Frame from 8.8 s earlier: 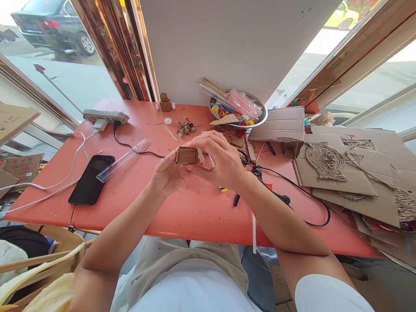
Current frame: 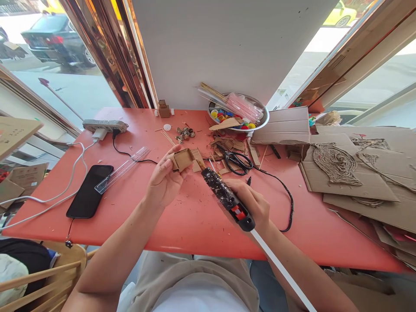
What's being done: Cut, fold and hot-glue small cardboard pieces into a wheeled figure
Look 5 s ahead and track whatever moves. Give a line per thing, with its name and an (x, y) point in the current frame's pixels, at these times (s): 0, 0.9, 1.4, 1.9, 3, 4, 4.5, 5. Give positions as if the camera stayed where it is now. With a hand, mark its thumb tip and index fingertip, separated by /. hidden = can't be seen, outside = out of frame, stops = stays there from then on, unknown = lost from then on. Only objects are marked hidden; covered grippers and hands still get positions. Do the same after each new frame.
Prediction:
small folded cardboard box: (183, 159) (165, 147) (181, 156) (180, 157) (184, 158) (168, 157) (169, 160) (172, 163)
black hot glue gun: (227, 198) (267, 186) (276, 198) (280, 212) stops
left hand: (173, 157)/(180, 147) (153, 147)/(159, 145) (187, 161)/(167, 147) (191, 162)/(160, 152) (186, 166)/(178, 148) (168, 162)/(159, 151) (169, 162)/(164, 152) (174, 165)/(169, 160)
right hand: (223, 190)/(216, 192) (255, 182)/(249, 180) (279, 200)/(277, 197) (274, 196)/(276, 175) (189, 162)/(175, 155) (177, 174)/(170, 155) (174, 174)/(162, 162) (176, 170)/(164, 164)

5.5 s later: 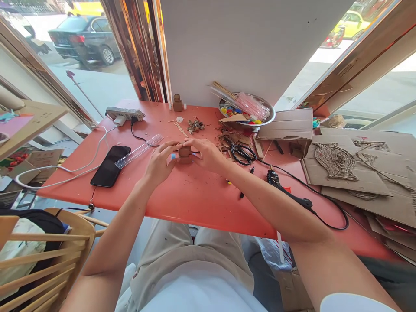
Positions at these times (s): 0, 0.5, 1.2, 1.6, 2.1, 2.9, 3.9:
left hand: (176, 157)/(181, 147) (176, 153)/(176, 146) (173, 153)/(175, 154) (172, 152)/(174, 154) (182, 154)/(184, 142) (181, 153)/(183, 143) (174, 140)/(174, 136)
right hand: (188, 156)/(176, 149) (191, 151)/(190, 150) (191, 154)/(188, 152) (192, 151)/(189, 151) (216, 164)/(215, 165) (244, 180)/(241, 182) (253, 185)/(248, 184)

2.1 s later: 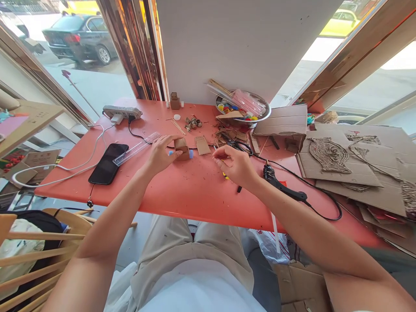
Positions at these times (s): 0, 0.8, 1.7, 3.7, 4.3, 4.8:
small folded cardboard box: (181, 145) (182, 145) (182, 145) (182, 144) (192, 150) (192, 153)
black hot glue gun: (274, 179) (274, 179) (274, 179) hidden (220, 156) (217, 160)
left hand: (180, 151)/(181, 139) (179, 150)/(181, 140) (171, 136)/(172, 133) (182, 149)/(188, 141) (197, 155)/(194, 143) (198, 156)/(195, 147)
right hand: (214, 160)/(212, 161) (241, 175)/(238, 176) (250, 179)/(245, 179) unknown

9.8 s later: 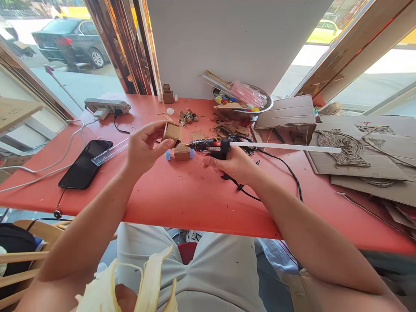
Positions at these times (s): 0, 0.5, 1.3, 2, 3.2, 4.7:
right hand: (193, 161)/(205, 160) (194, 165)/(203, 160) (193, 163)/(205, 162) (187, 159)/(202, 159) (183, 161)/(200, 160) (184, 158)/(195, 160)

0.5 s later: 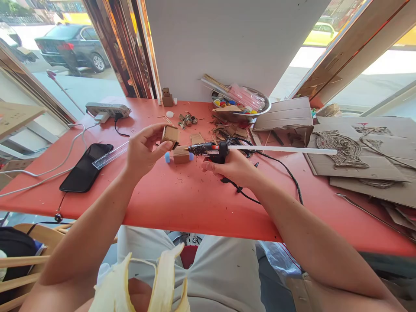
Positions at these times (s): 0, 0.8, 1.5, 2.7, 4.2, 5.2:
small folded cardboard box: (170, 135) (177, 135) (172, 137) (174, 140) (173, 141) (177, 144)
black hot glue gun: (212, 151) (213, 149) (207, 149) (208, 150) (207, 152) (226, 158)
left hand: (175, 141)/(170, 127) (179, 139)/(176, 126) (174, 143)/(172, 132) (174, 148)/(174, 134) (175, 149)/(174, 135) (172, 151)/(185, 142)
right hand: (192, 168)/(202, 162) (192, 166)/(204, 164) (186, 162)/(201, 162) (182, 163)/(199, 162) (184, 161)/(194, 163) (218, 164)/(228, 162)

